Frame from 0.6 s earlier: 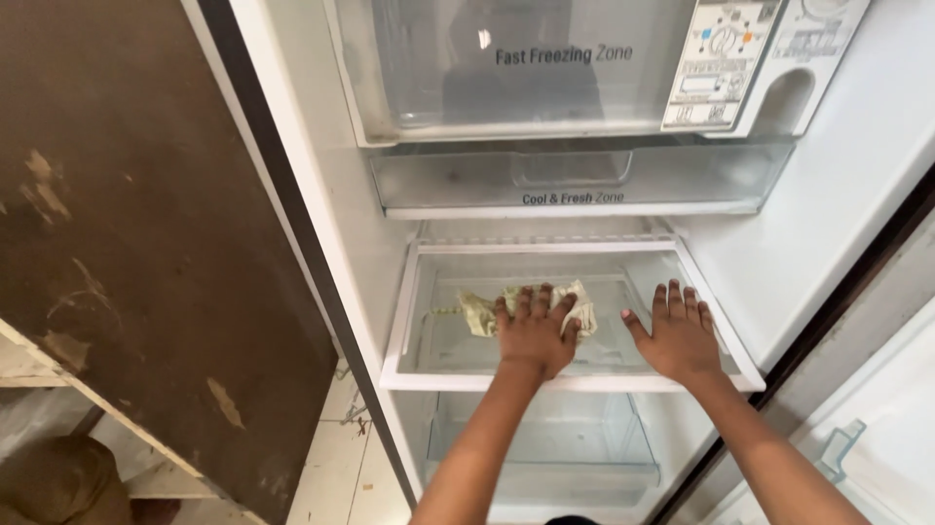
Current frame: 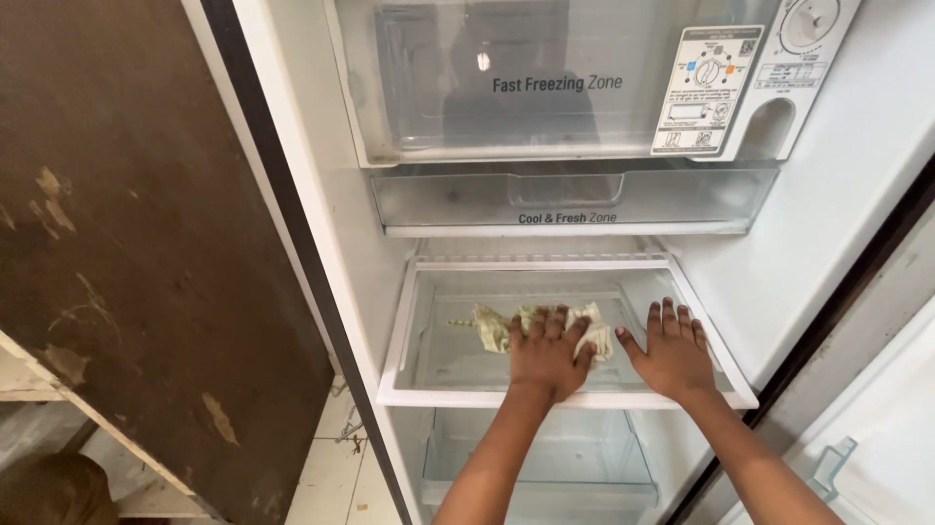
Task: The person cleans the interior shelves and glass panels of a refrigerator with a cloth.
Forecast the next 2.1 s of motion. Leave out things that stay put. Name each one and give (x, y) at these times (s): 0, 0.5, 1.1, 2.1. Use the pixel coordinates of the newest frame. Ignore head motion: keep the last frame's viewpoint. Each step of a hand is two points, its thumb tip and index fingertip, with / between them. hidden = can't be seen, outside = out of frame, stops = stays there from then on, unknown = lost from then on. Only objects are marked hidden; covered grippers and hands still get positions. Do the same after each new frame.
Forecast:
pale green and white cloth: (542, 330) (546, 340) (539, 352) (552, 341)
left hand: (590, 347)/(583, 317) (598, 359)/(592, 327) (589, 381)/(591, 349) (597, 372)/(604, 341)

